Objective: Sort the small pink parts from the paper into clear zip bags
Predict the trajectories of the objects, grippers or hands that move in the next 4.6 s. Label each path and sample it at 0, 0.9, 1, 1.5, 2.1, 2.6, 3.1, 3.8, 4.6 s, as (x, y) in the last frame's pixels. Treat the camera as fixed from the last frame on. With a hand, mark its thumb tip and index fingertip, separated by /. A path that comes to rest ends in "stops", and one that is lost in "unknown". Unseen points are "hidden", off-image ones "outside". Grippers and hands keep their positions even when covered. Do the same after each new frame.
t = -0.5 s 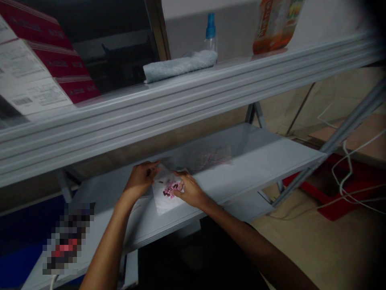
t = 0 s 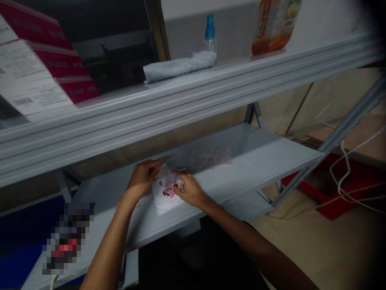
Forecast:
clear zip bag: (168, 178) (192, 157) (202, 157) hidden hidden hidden hidden hidden hidden
clear zip bag: hidden hidden (131, 197) (125, 205) (151, 228) (157, 226) (160, 231) (162, 228) (160, 189)
left hand: (162, 168)/(165, 160) (145, 194)/(145, 186) (139, 206)/(140, 198) (124, 209)/(120, 211) (149, 230)/(150, 233) (155, 237)/(155, 235) (159, 241)/(164, 246) (171, 247)/(156, 209) (167, 194)/(167, 180)
right hand: (175, 189)/(173, 174) (199, 158)/(199, 159) (207, 155)/(209, 152) (187, 175)/(183, 174) (150, 231)/(154, 228) (157, 226)/(161, 239) (159, 232)/(165, 242) (169, 226)/(174, 231) (183, 179)/(184, 184)

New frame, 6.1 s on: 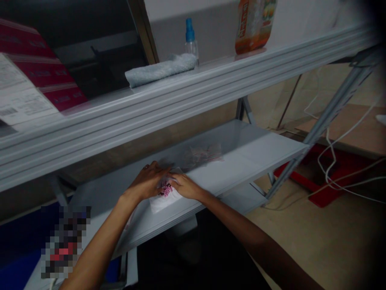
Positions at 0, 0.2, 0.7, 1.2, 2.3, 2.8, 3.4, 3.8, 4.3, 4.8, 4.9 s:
clear zip bag: (169, 176) (168, 178) (164, 180) (158, 179) (155, 207) (155, 211) (161, 223) (214, 155) hidden hidden hidden
clear zip bag: (107, 226) (107, 226) (107, 226) (107, 226) (107, 226) (107, 226) (107, 226) (107, 226) (110, 220) (100, 229) (97, 234)
left hand: (162, 188)/(172, 170) (161, 187)/(171, 170) (158, 185)/(166, 169) (160, 187)/(160, 166) (159, 209)/(154, 194) (146, 211)/(142, 203) (146, 219)/(145, 214) (126, 228)/(125, 223) (125, 224)/(127, 223) (127, 225)/(130, 227) (127, 226)/(131, 226)
right hand: (170, 181)/(163, 177) (171, 178)/(164, 175) (171, 181)/(165, 177) (175, 178)/(167, 172) (161, 205)/(160, 197) (160, 203)/(164, 205) (168, 221)/(159, 209) (216, 150)/(214, 143) (170, 190)/(169, 196) (150, 226)/(151, 235) (148, 229)/(150, 236)

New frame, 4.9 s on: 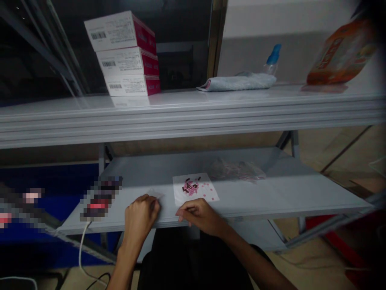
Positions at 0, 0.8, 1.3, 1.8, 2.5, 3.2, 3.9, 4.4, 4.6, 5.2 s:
clear zip bag: (153, 196) (191, 208) (196, 212) (196, 234) (197, 216) (196, 190) (204, 177) stops
left hand: (157, 203)/(158, 205) (180, 223)/(183, 218) (188, 228)/(191, 222) (184, 232)/(189, 251) (197, 239)/(190, 199) (191, 206)/(190, 188) (195, 189)/(199, 180) (193, 185)/(199, 181) stops
right hand: (179, 212)/(177, 220) (186, 214)/(180, 216) (185, 222)/(190, 207) (186, 224)/(174, 222) (193, 218)/(192, 219) (206, 189)/(201, 187) unknown

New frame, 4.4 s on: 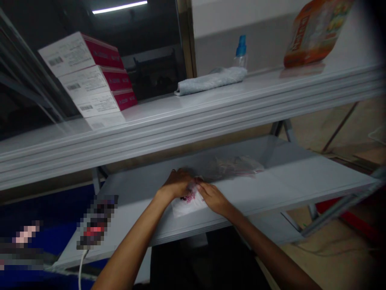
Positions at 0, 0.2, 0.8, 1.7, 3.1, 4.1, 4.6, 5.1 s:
clear zip bag: (193, 185) (194, 186) (194, 188) (188, 185) (186, 183) (167, 194) (184, 198) (219, 168)
left hand: (190, 192)/(195, 187) (189, 190)/(195, 186) (190, 190)/(196, 187) (179, 180)/(178, 172) (179, 179)/(180, 172) (156, 201)/(151, 192) (170, 211)/(166, 202) (168, 210)/(169, 207)

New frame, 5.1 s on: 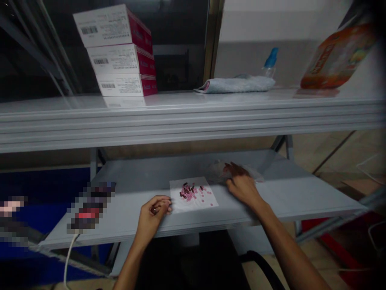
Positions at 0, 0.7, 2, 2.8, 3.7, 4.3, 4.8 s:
right hand: (229, 178)/(222, 169) (225, 186)/(223, 179) (210, 192)/(208, 194) (212, 191)/(206, 192) (216, 172)/(211, 168) (237, 183)/(224, 174) (225, 186)/(221, 186)

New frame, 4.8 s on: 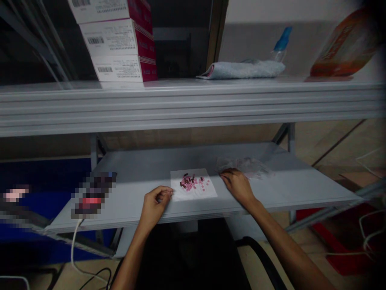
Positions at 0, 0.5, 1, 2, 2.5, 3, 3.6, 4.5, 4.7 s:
clear zip bag: (227, 171) (219, 173) (190, 207) (193, 231) (196, 231) (190, 222) (196, 227) (184, 213) (184, 212)
left hand: (172, 193)/(174, 193) (178, 198)/(180, 189) (184, 204)/(186, 205) (191, 219)/(192, 210) (196, 221)/(198, 214) (188, 211)/(189, 205) (194, 216)/(197, 211) (182, 204)/(185, 206) (181, 203)/(185, 208)
right hand: (224, 177)/(221, 177) (228, 180)/(217, 177) (201, 209)/(199, 212) (197, 220)/(194, 224) (204, 217)/(192, 217) (212, 184)/(209, 186) (200, 211)/(198, 211) (206, 188)/(204, 188) (206, 189)/(204, 189)

